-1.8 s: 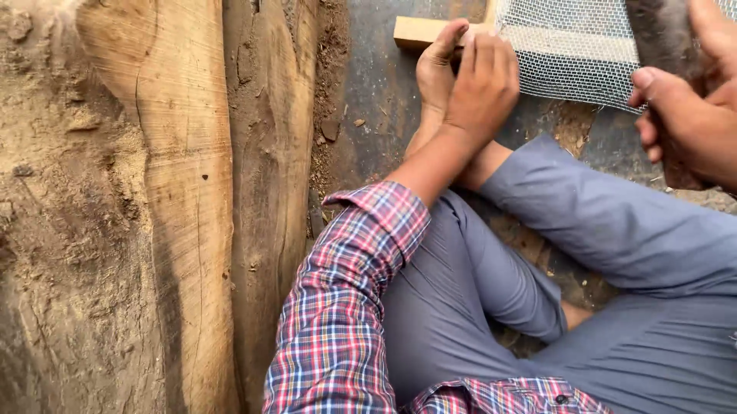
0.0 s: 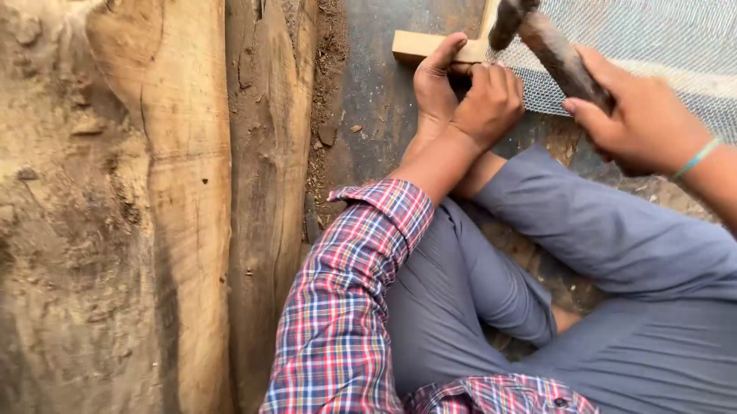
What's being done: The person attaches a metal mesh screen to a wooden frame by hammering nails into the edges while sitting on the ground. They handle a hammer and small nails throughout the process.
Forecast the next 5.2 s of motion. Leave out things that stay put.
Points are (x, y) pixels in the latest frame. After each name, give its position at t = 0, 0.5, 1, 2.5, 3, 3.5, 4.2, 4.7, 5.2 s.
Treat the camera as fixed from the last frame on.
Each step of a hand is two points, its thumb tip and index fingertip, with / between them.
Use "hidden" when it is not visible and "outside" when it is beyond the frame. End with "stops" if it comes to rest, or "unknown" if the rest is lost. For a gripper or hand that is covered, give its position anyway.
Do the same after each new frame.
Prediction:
hammer with wooden handle: (553, 52) (579, 29) hidden (529, 112) outside (628, 309) (626, 291) hidden hidden
left hand: (459, 40)/(466, 47) (470, 36)/(480, 42) (501, 69)/(494, 73) (458, 103)/(456, 105) (432, 35)/(431, 27) (463, 74)/(463, 49) (458, 199)/(566, 165) (476, 115)/(483, 112) (420, 32)/outside
right hand: (580, 100)/(578, 53) (610, 87)/(609, 31) unknown

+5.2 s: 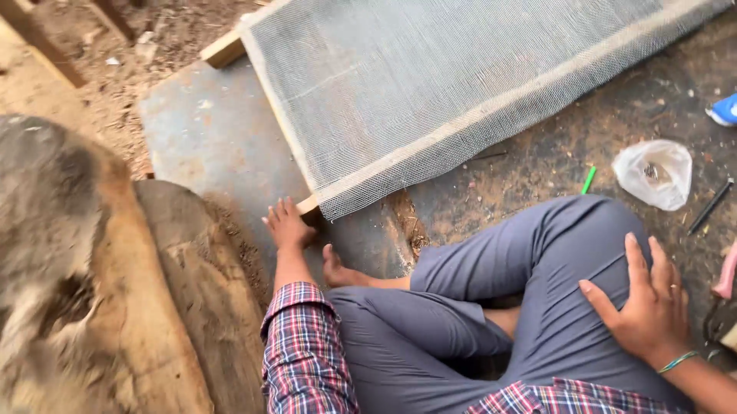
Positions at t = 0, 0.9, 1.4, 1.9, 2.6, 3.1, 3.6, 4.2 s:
wooden frame with metal mesh: (449, 63) (451, 39) (473, 74) (503, 123) (506, 120) (470, 99) (443, 84) (515, 110)
left hand: (308, 228)/(287, 199) (290, 252)/(275, 244) unknown
right hand: (586, 289)/(635, 237) (594, 241)/(617, 210) (561, 226)/(542, 213) outside (523, 364)/(477, 369) unknown

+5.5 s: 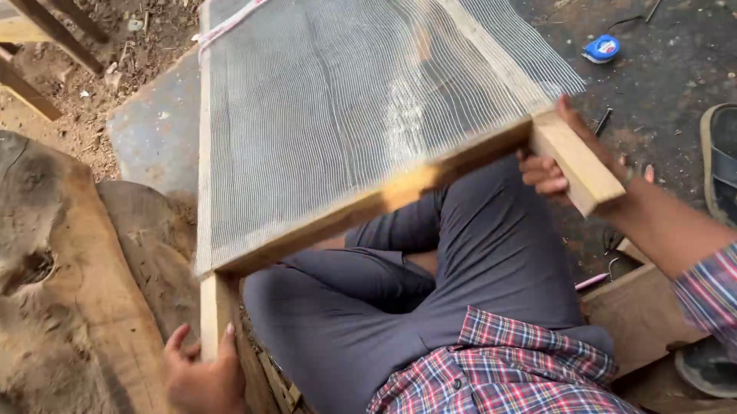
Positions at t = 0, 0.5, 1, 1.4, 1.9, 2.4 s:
wooden frame with metal mesh: (357, 92) (389, 73) (376, 58) (327, 44) (359, 62) (390, 92)
left hand: (233, 324)/(190, 325) (283, 215)/(258, 213) (298, 224)/(284, 220) (294, 236)/(283, 236) (310, 233)/(302, 231) (323, 243)/(311, 236)
right hand: (575, 89)/(531, 154) (538, 47)/(508, 98) (511, 65)/(503, 98) (464, 93)/(487, 95) (498, 133)/(511, 114) (523, 136)/(553, 111)

